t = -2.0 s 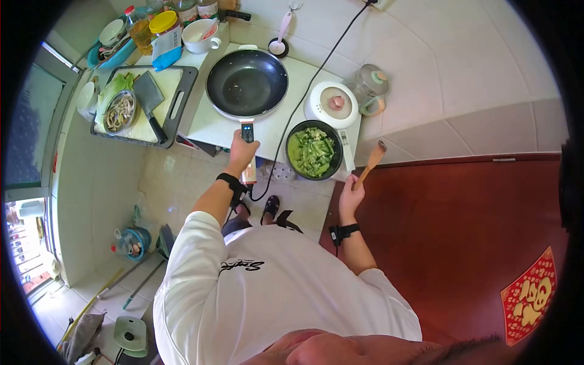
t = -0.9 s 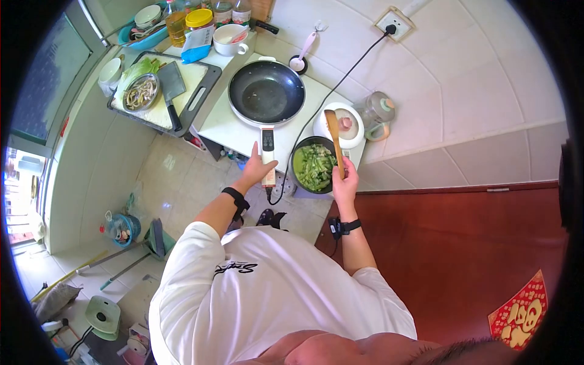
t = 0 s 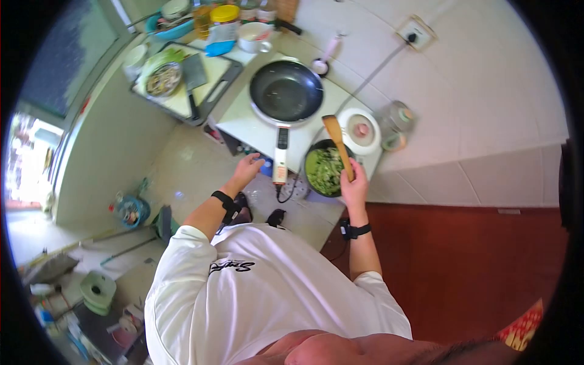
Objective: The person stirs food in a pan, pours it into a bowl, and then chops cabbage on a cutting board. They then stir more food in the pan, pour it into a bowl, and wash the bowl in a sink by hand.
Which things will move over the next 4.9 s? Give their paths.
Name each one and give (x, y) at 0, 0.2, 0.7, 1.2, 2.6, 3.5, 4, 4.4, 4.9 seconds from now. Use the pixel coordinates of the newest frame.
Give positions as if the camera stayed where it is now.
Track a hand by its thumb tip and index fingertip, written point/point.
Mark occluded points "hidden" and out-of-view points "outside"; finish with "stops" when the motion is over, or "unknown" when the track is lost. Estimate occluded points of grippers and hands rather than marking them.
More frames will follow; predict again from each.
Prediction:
wooden spatula: (340, 146) (324, 121) (307, 143) (301, 134) (301, 110) (294, 110) (304, 111) (293, 107) (295, 111)
stainless steel bowl: (163, 79) (163, 79) (162, 80) (155, 73) (286, 65) (281, 68) (266, 60) (229, 57) (211, 65)
sliced mushrooms: (163, 80) (163, 80) (165, 81) (163, 75) (279, 100) (277, 98) (280, 99) stops
left hand: (261, 159)/(257, 153) (195, 145)/(197, 143) (155, 93)/(157, 91) (148, 85)/(150, 79) (273, 68)/(290, 63) (268, 69)/(282, 56) (250, 65)/(251, 60) (212, 66)/(216, 61) (197, 79)/(199, 76)
right hand: (344, 171)/(350, 160) (329, 152)/(334, 141) (290, 167)/(300, 159) (279, 157)/(290, 149) (298, 127)/(307, 117) (293, 122)/(297, 116) (301, 121)/(305, 116) (295, 114)/(297, 113) (299, 116)/(301, 115)

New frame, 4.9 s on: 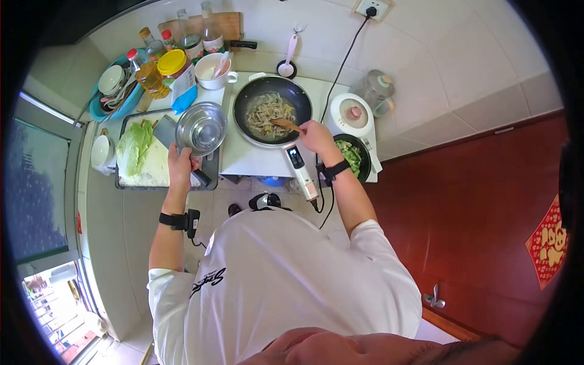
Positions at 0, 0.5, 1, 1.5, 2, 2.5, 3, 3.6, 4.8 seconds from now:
wooden spatula: (289, 125) (296, 120) (310, 114) (276, 130) (276, 133) (293, 129) (289, 133) stops
stainless steel bowl: (201, 130) (188, 137) (90, 216) (81, 300) (80, 295) stops
left hand: (189, 147)/(187, 142) (181, 157)/(170, 149) (104, 227)/(97, 224) (92, 303)/(92, 306) (87, 301)/(91, 295) (99, 282)/(100, 277) (131, 218)/(128, 214) (137, 207)/(135, 202) (130, 167)/(123, 160)
right hand: (303, 132)/(303, 130) (310, 134)/(309, 126) (315, 141)/(317, 131) (273, 163)/(281, 153) (267, 160)/(275, 151) (292, 145)/(298, 139) (347, 165)/(353, 161) (367, 177)/(368, 179) (187, 171)/(191, 159)

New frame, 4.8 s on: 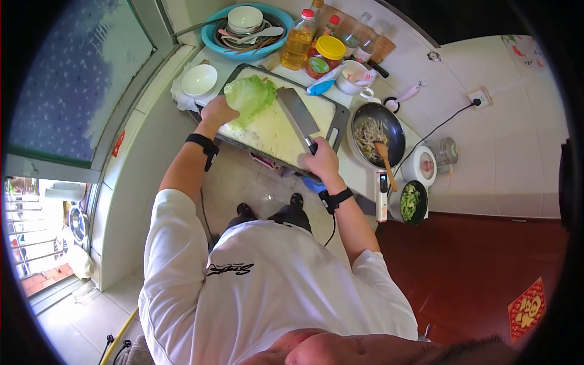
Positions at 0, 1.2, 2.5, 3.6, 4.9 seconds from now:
napa cabbage leaves: (246, 99) (299, 116) (299, 115) (301, 119) (303, 111)
left hand: (235, 116)/(224, 104) (288, 140)/(288, 128) (286, 140)/(287, 128) (275, 142)/(279, 110) (284, 136)/(278, 121)
right hand: (309, 154)/(315, 144) (325, 144)/(326, 138) (319, 137)/(325, 135) (323, 136)/(329, 137) (316, 150)/(324, 148)

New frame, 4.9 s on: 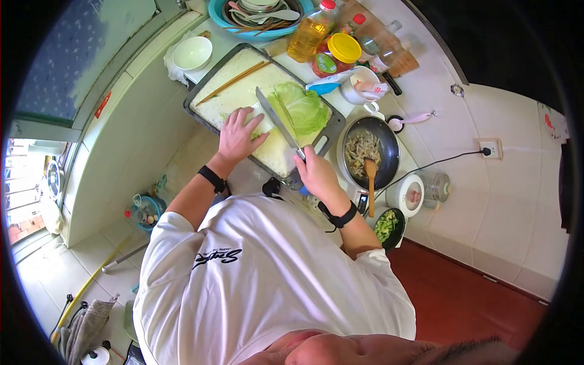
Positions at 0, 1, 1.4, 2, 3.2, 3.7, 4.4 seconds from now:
black-handled cleaver: (278, 121) (281, 121) (274, 109) (278, 108) (327, 113) (325, 128) (333, 134)
left hand: (265, 134)/(262, 116) (266, 133)/(261, 117) (267, 133)/(261, 117) (267, 134)/(262, 117) (274, 111)/(268, 96) (265, 86)/(262, 71) (294, 102)/(291, 95)
right hand: (295, 158)/(305, 157) (296, 157)/(307, 158) (292, 147)/(302, 147) (295, 147)/(304, 148) (328, 155)/(331, 159) (329, 169)/(331, 173) (333, 173)/(335, 180)

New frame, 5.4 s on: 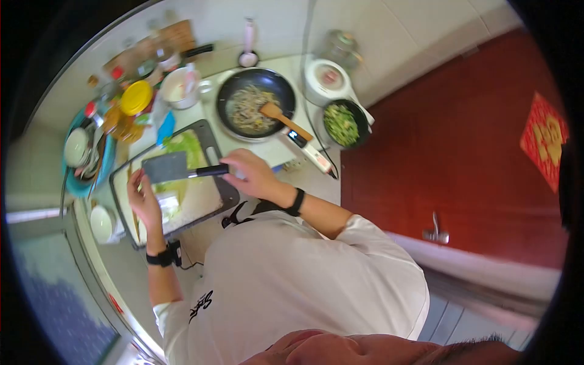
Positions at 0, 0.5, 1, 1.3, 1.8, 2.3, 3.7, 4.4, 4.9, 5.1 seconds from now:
wooden spatula: (286, 120) (286, 120) (286, 120) (286, 120) (286, 120) (286, 120) (265, 88) (261, 98) (273, 90) (271, 92)
white ceramic bowl: hidden (445, 273) (439, 284) (436, 288) (414, 254) (264, 164) (250, 98) (255, 92) (258, 90) (262, 82)
brown meat pieces: hidden hidden hidden (435, 288) (411, 253) (269, 170) (251, 98) (264, 89) (268, 90) (273, 92)
left hand: (144, 177)/(139, 169) (139, 152)/(138, 144) (149, 132)/(149, 123) (152, 130)/(152, 119) (259, 170)/(262, 150) (240, 157)/(246, 149) (237, 95)/(240, 73) (245, 86)/(253, 66) (246, 83)/(255, 65) (250, 82)/(260, 62)
right hand: (228, 174)/(225, 160) (410, 286)/(397, 279) (434, 305)/(424, 295) (432, 299)/(433, 292) (413, 274)/(415, 261) (302, 167)/(299, 151) (291, 90)/(284, 89) (282, 105)/(282, 105) (293, 99)/(291, 96) (292, 98)/(289, 98)

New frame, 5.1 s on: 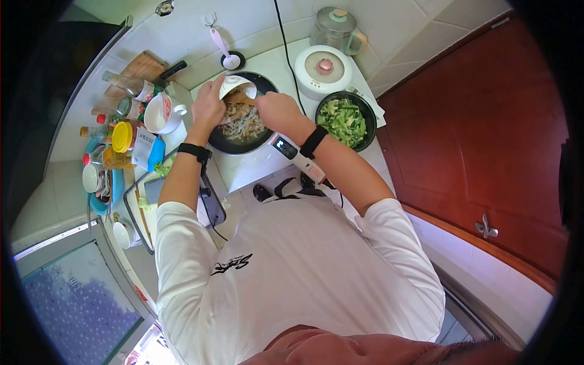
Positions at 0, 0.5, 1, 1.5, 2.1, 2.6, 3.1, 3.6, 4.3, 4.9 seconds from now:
wooden spatula: (248, 100) (256, 105) (243, 107) (253, 105) (253, 113) (256, 119) (267, 119) (271, 119) (230, 127) (251, 118)
sliced mushrooms: (242, 128) (242, 128) (242, 128) (242, 128) (242, 128) (242, 128) (245, 123) (246, 122) (244, 140) (244, 140)
white ceramic bowl: (235, 93) (238, 94) (237, 97) (237, 95) (233, 101) (224, 101) (210, 110) (202, 132) (218, 119) (224, 110)
brown meat pieces: (236, 110) (243, 115) (248, 124) (248, 124) (248, 124) (248, 124) (246, 120) (244, 127) (246, 139) (246, 139)
left hand: (218, 98)/(223, 75) (221, 100)/(229, 76) (217, 98)/(226, 75) (217, 98)/(227, 75) (212, 100)/(222, 76) (206, 97)/(213, 75) (185, 112)/(184, 92) (187, 145)/(186, 134) (195, 115)/(192, 107) (205, 109)/(199, 92)
right hand: (264, 110)/(262, 108) (274, 115)/(273, 114) (257, 117)/(252, 111) (268, 119)/(266, 113) (268, 121)/(264, 117) (276, 134)/(270, 126) (281, 128)/(279, 126) (289, 127)/(284, 123) (257, 137)/(244, 131) (266, 132)/(263, 128)

